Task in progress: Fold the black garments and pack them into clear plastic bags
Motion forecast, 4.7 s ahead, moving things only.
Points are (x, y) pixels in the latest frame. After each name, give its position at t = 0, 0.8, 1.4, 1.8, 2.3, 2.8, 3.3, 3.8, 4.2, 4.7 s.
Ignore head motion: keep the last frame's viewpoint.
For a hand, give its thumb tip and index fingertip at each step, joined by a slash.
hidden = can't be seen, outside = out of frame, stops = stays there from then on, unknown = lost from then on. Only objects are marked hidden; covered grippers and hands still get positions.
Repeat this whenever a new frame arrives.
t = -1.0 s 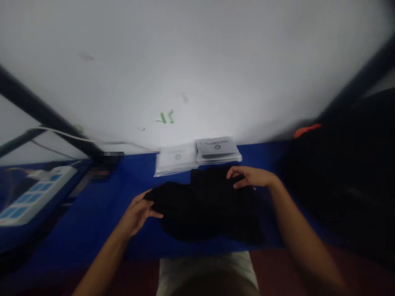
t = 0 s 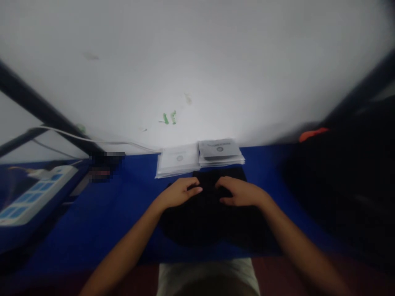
black garment: (209, 209) (211, 206) (208, 214) (201, 229) (201, 223) (198, 222) (165, 228) stops
frosted Rockbros plastic bag: (220, 150) (220, 150) (220, 150) (220, 150) (220, 150) (220, 150) (218, 149) (241, 210) (224, 244) (214, 229)
left hand: (202, 189)/(199, 192) (194, 172)/(191, 178) (193, 202)/(190, 197) (183, 218)/(185, 213) (176, 203)/(172, 199) (206, 210)/(208, 192) (205, 212)/(206, 185) (192, 175)/(195, 173) (214, 206)/(208, 212) (204, 189)/(198, 200)
right hand: (222, 202)/(215, 191) (236, 176)/(234, 173) (229, 187)/(230, 182) (244, 203)/(244, 200) (240, 217)/(253, 221) (237, 176)/(240, 171) (237, 155)/(241, 158) (239, 166)/(239, 171) (213, 194)/(220, 200) (217, 196)/(224, 203)

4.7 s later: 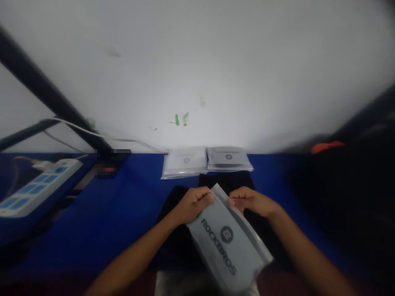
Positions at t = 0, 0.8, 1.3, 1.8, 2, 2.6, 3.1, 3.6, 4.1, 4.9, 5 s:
black garment: hidden hidden hidden (229, 177) (233, 185) (226, 200) (228, 207) (232, 211) (233, 214) (225, 215) (216, 214)
frosted Rockbros plastic bag: (226, 238) (208, 221) (217, 231) (228, 174) (224, 173) (202, 166) (187, 158) stops
left hand: (214, 194)/(207, 205) (197, 181)/(196, 188) (207, 191)/(202, 200) (212, 202)/(213, 203) (199, 184)/(198, 189) (186, 172)/(185, 177) (175, 165)/(168, 157) (226, 207)/(225, 189) (240, 208)/(235, 200) (217, 197)/(217, 198) (195, 202)/(197, 198)
right hand: (228, 203)/(234, 211) (235, 199)/(228, 198) (229, 233)/(220, 226) (236, 180)/(231, 176) (235, 180)/(232, 175) (233, 196)/(231, 191) (242, 216)/(236, 208) (251, 210)/(237, 199) (238, 190)/(236, 188) (239, 192)/(237, 192) (242, 204)/(235, 195)

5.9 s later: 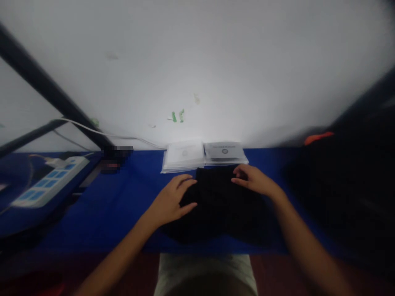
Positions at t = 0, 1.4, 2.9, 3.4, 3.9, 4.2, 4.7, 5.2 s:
black garment: (214, 206) (211, 207) (174, 224) stops
frosted Rockbros plastic bag: (225, 151) (225, 151) (239, 140) (229, 237) (217, 231) (200, 206) (201, 208) (204, 211)
left hand: (194, 202)/(195, 183) (190, 188)/(191, 189) (206, 187)/(204, 188) (197, 172)/(197, 178) (209, 185)/(200, 195) (190, 169)/(187, 180) (191, 170)/(191, 181) (194, 174)/(190, 185)
right hand: (233, 180)/(235, 176) (229, 194)/(229, 190) (267, 141)/(266, 144) (210, 184)/(212, 183) (208, 185)/(212, 188) (218, 193)/(222, 194) (218, 190)/(211, 183) (217, 201)/(210, 193)

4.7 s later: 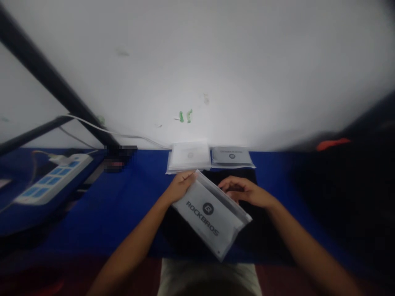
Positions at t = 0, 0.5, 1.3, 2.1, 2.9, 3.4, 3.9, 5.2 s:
black garment: hidden hidden (228, 172) (229, 192) (234, 208) (237, 209) (240, 214) (223, 215)
frosted Rockbros plastic bag: (210, 214) (213, 217) (226, 170) (196, 154) (192, 156) stops
left hand: (199, 173)/(199, 184) (202, 177)/(198, 188) (210, 191)/(211, 191) (184, 162)/(182, 162) (201, 166)/(202, 158) (226, 199)/(228, 184) (248, 198)/(245, 197) (209, 189)/(209, 187)
right hand: (227, 195)/(220, 188) (226, 207)/(218, 197) (236, 176)/(233, 171) (239, 184)/(236, 175) (238, 199)/(228, 191) (246, 191)/(237, 184) (241, 178)/(236, 179) (237, 210)/(226, 189)

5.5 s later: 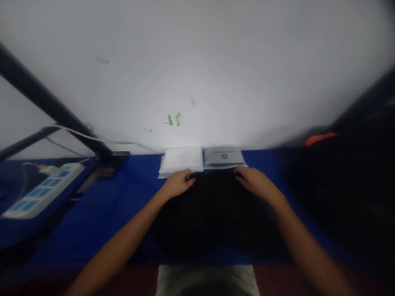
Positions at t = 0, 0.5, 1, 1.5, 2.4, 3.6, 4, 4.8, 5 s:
frosted Rockbros plastic bag: (224, 157) (224, 157) (224, 157) (224, 156) (237, 144) (207, 217) (190, 202) (212, 195) (216, 174)
left hand: (193, 180)/(190, 181) (195, 203)/(191, 197) (186, 273)/(194, 248) (172, 197)/(172, 192) (189, 178)/(187, 177) (204, 182)/(194, 192) (181, 167)/(177, 179) (184, 169)/(187, 179) (201, 195)/(202, 195)
right hand: (238, 178)/(234, 176) (228, 189)/(229, 184) (243, 217)/(246, 218) (243, 163)/(247, 164) (259, 150)/(262, 150) (212, 189)/(220, 198) (224, 198)/(228, 204) (221, 191)/(214, 189) (226, 176)/(223, 167)

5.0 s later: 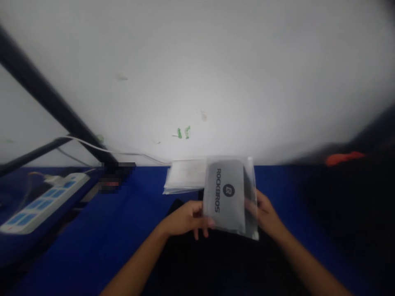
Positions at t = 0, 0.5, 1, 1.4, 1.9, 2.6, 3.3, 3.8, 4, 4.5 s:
black garment: (230, 197) (233, 208) (233, 232) (238, 241) (244, 244) (218, 240) (222, 245) (222, 239) (222, 238) (222, 242)
frosted Rockbros plastic bag: (230, 196) (211, 186) (189, 174) stops
left hand: (212, 220)/(212, 219) (207, 201)/(207, 197) (175, 176)/(169, 173) (227, 218)/(225, 207) (282, 251)/(259, 218) (177, 226)/(180, 208) (211, 245)/(222, 226) (198, 197)/(200, 198) (198, 195)/(196, 195) (194, 227)/(191, 227)
right hand: (241, 198)/(235, 186) (237, 199)/(235, 193) (249, 222)/(237, 205) (251, 225)/(240, 213) (246, 208)/(241, 205) (256, 219)/(250, 210) (241, 224)/(239, 209) (252, 207)/(245, 203) (252, 192)/(250, 189) (246, 233)/(239, 217)

